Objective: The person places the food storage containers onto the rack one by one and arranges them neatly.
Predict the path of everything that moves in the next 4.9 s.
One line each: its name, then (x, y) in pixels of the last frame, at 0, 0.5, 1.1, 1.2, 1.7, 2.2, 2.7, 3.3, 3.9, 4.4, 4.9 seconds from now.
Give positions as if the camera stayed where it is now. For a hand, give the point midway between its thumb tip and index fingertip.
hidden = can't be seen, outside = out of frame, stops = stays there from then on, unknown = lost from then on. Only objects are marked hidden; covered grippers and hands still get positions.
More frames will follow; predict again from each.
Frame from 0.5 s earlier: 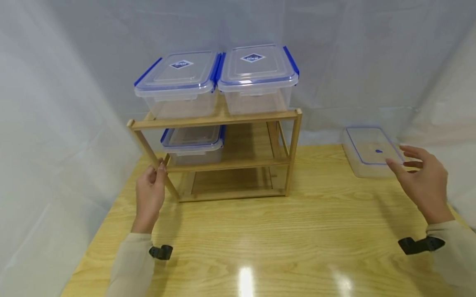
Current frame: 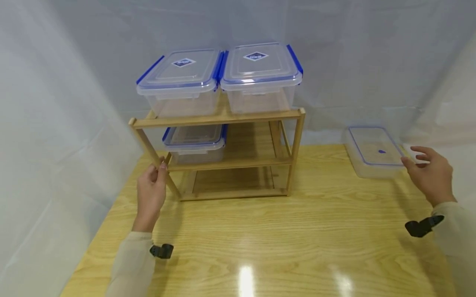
clear food container with thin blue rim and blue lid vent: (374, 152) (374, 152) (369, 153) (369, 154) (363, 155) (359, 155) (353, 158) (351, 163) (342, 182) (330, 188) (319, 207)
right hand: (396, 152) (390, 150) (377, 158) (376, 159) (371, 159) (366, 167) (368, 162) (369, 172) (364, 193) (353, 202) (345, 222)

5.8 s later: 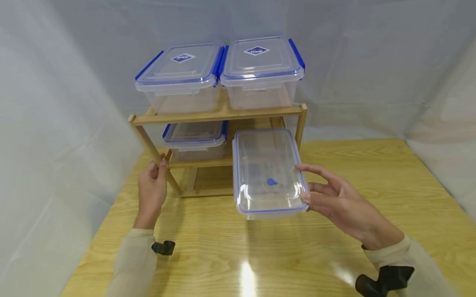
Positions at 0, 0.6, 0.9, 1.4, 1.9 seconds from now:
clear food container with thin blue rim and blue lid vent: (269, 172) (265, 157) (263, 151) (262, 147) (262, 146)
right hand: (292, 180) (283, 164) (284, 157) (273, 168) (251, 187)

